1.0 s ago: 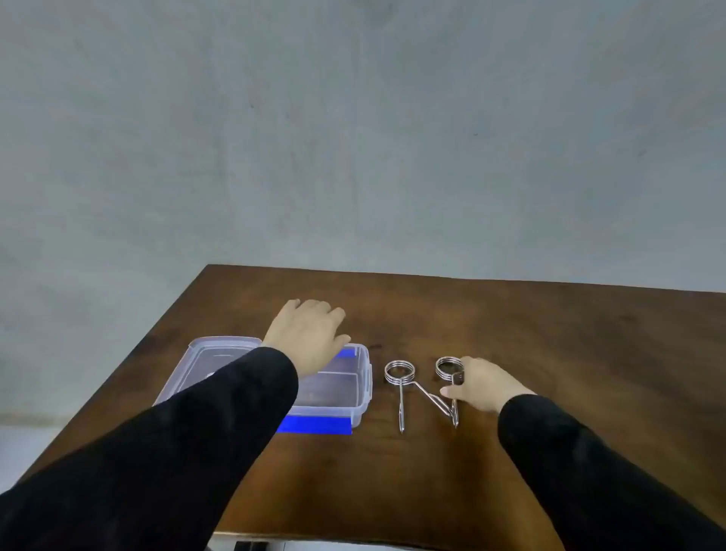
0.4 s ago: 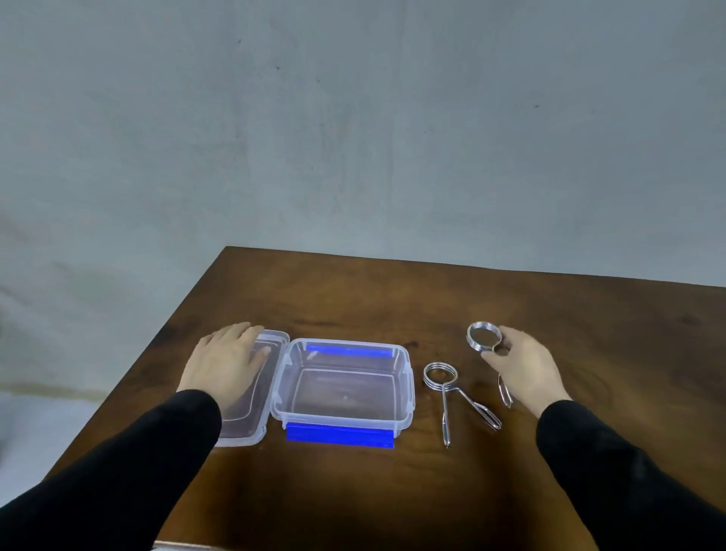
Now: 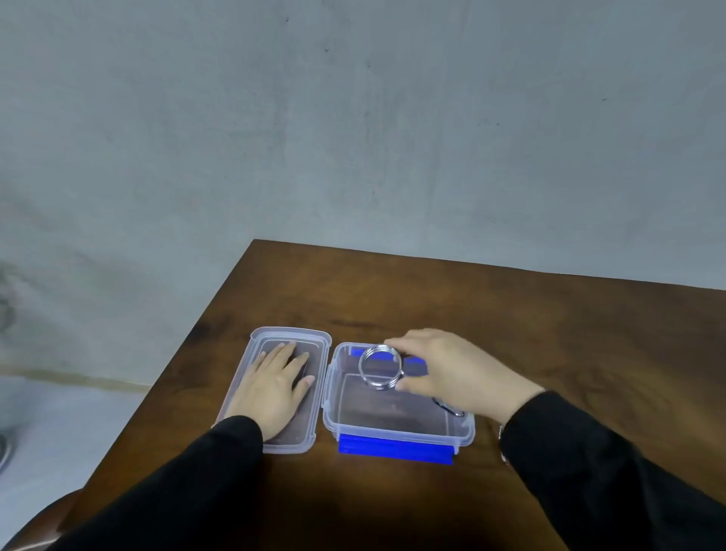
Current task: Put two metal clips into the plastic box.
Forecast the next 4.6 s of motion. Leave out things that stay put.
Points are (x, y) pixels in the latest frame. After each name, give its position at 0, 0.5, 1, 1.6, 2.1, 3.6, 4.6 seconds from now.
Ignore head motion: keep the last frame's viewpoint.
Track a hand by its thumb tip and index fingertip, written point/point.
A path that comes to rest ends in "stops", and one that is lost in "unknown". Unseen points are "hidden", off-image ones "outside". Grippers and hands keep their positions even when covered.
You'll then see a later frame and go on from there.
metal spring clip: (399, 375) (372, 404) (377, 406) (377, 406) (377, 406) hidden hidden
metal spring clip: (504, 404) (504, 404) (504, 404) (504, 404) (507, 400) (373, 401) (376, 403)
right hand: (395, 381)/(382, 347) (370, 409)/(353, 375) (373, 406)/(361, 369) (488, 432)/(523, 393) (505, 427)/(523, 394) (364, 416)/(369, 388) (367, 415)/(367, 386)

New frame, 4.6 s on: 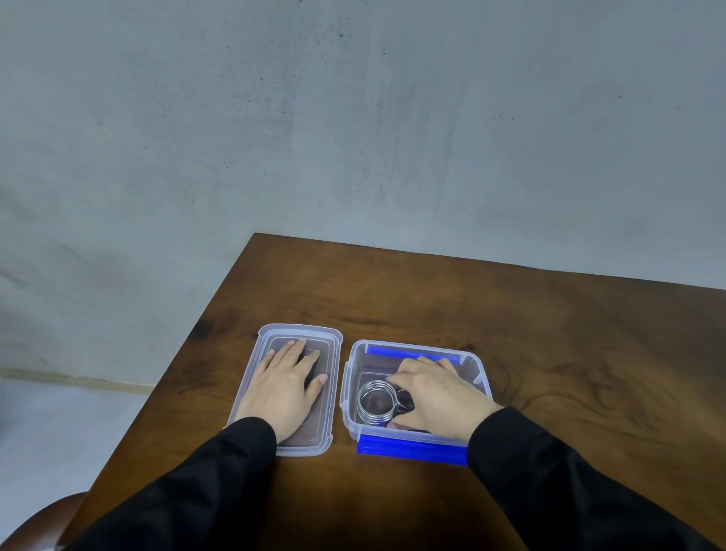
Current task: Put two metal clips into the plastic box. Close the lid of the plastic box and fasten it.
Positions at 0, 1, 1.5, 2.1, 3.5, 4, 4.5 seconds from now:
clear plastic lid: (288, 389) (288, 374) (398, 324) (421, 382) stops
left hand: (323, 372)/(317, 345) (306, 437)/(305, 442) (320, 290)/(331, 299) (363, 348)/(375, 345) (375, 339)/(374, 325) (368, 460)/(372, 408) (374, 434)/(372, 407)
right hand: (385, 415)/(382, 384) (476, 383)/(471, 367) (483, 346)/(484, 312) (482, 376)/(479, 383) (465, 345)/(464, 335) (457, 466)/(460, 415) (476, 441)/(463, 419)

